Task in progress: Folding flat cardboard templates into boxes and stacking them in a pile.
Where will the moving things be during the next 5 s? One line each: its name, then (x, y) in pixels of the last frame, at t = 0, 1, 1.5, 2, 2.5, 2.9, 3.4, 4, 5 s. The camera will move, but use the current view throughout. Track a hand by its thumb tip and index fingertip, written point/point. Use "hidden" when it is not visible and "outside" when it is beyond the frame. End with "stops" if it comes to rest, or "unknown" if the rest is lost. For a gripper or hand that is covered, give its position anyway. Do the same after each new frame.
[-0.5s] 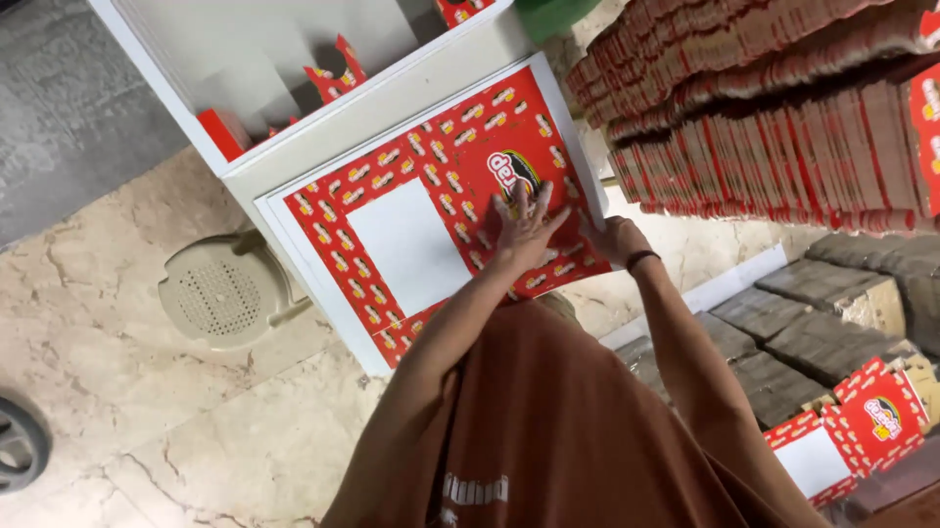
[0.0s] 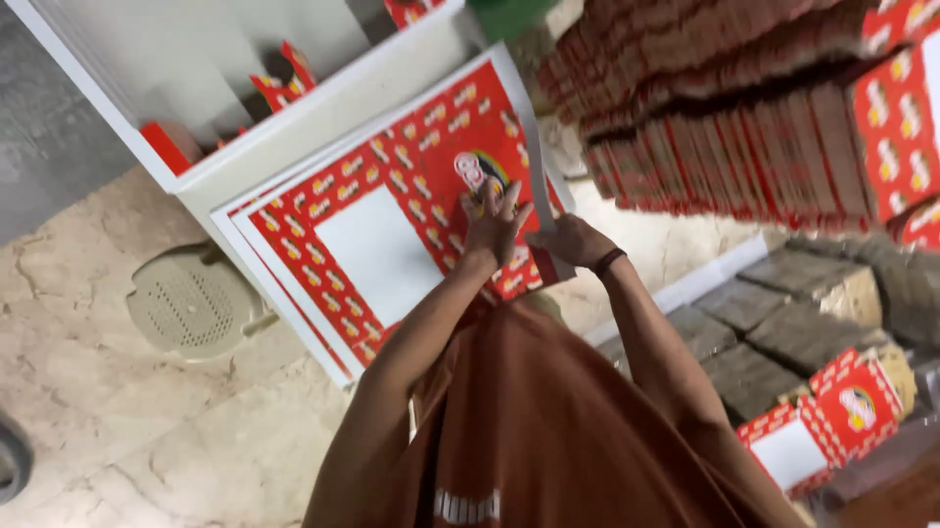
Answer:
red printed cardboard template sheet with white panel: (416, 227) (418, 248) (415, 249) (413, 246) (413, 251) (417, 252) (440, 256) (432, 237) (434, 245)
left hand: (522, 216)/(521, 199) (480, 200)/(505, 170) (472, 210)/(498, 165) (471, 203)/(497, 167) (470, 213)/(495, 166) (442, 289)/(467, 248) (493, 318)/(511, 276) (466, 308)/(496, 260) (388, 348)/(426, 304)
right hand: (534, 238)/(550, 238) (506, 159)/(530, 170) (476, 109)/(495, 104) (450, 145)/(472, 149) (546, 155)/(557, 150) (505, 319)/(494, 324) (502, 307)/(497, 321) (497, 284)/(496, 300) (411, 374)/(422, 389)

